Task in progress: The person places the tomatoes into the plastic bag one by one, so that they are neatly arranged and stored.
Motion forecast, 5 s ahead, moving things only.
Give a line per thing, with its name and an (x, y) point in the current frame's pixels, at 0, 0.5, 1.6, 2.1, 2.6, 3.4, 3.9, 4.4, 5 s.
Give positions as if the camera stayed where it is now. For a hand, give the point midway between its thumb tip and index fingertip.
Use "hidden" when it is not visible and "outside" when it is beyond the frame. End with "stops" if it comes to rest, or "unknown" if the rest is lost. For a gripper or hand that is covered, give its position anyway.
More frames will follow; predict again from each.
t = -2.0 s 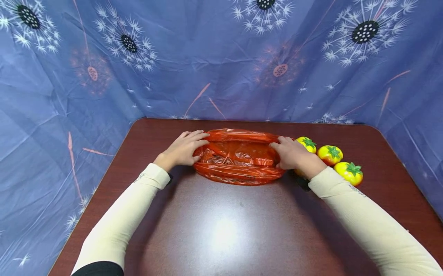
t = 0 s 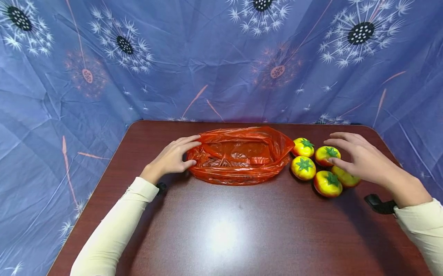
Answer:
yellow-red tomato: (347, 176) (347, 176) (347, 176) (345, 173) (346, 173) (359, 165) (369, 152) (371, 141) (346, 133)
right hand: (332, 154) (333, 162) (352, 175) (349, 174) (349, 174) (363, 166) (373, 154) (375, 142) (350, 134)

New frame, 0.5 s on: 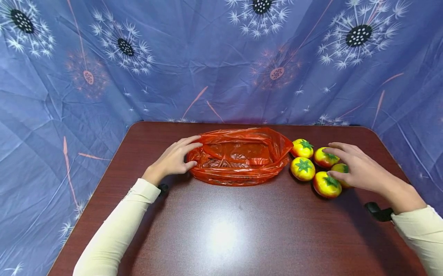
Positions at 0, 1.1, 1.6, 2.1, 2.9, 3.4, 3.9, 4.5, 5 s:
yellow-red tomato: (344, 175) (344, 175) (344, 173) (345, 174) (358, 166) (367, 153) (370, 142) (345, 134) (321, 129)
right hand: (332, 163) (351, 176) (348, 175) (348, 174) (362, 167) (371, 154) (373, 143) (349, 135) (323, 131)

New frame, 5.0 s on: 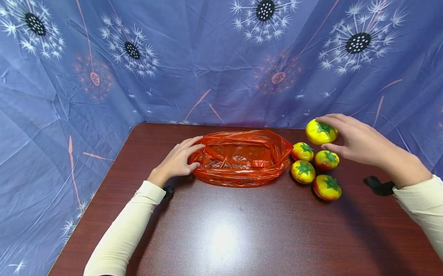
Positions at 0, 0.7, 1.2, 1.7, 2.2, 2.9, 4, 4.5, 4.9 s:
yellow-red tomato: (321, 132) (279, 137) (258, 141) (242, 140) (227, 136) (223, 137) (220, 149) stops
right hand: (324, 135) (283, 138) (262, 143) (244, 145) (229, 141) (224, 141) (221, 153) stops

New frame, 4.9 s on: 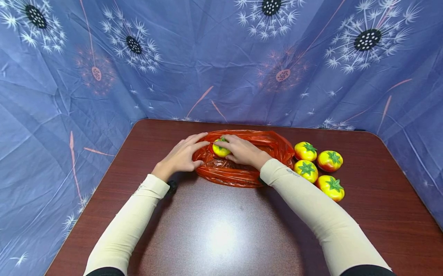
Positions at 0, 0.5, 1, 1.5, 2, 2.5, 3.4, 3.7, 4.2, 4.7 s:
right hand: (223, 151) (223, 151) (225, 145) (242, 129) (271, 124) (288, 128) (316, 137) (321, 142) (323, 150) (315, 149)

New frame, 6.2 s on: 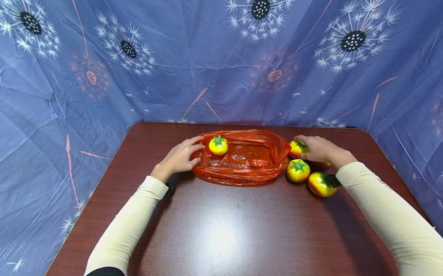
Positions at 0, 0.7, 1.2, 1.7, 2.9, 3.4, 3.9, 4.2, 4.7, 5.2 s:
yellow-red tomato: (298, 150) (300, 141) (302, 139) (302, 137) (285, 133) (266, 135) (247, 143) (240, 141) (237, 134) (237, 130)
right hand: (300, 147) (302, 141) (303, 139) (303, 139) (286, 140) (268, 143) (249, 150) (242, 147) (238, 140) (238, 135)

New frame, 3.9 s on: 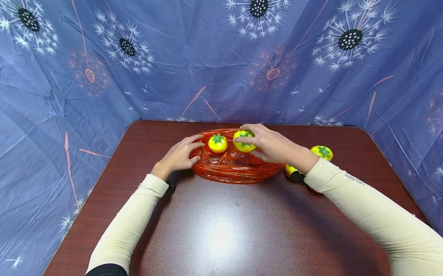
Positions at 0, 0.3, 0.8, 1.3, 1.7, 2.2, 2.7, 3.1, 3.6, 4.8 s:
yellow-red tomato: (245, 141) (238, 138) (235, 132) (235, 128) (236, 129) (238, 138) (238, 142) stops
right hand: (247, 148) (241, 145) (236, 137) (237, 133) (238, 134) (241, 142) stops

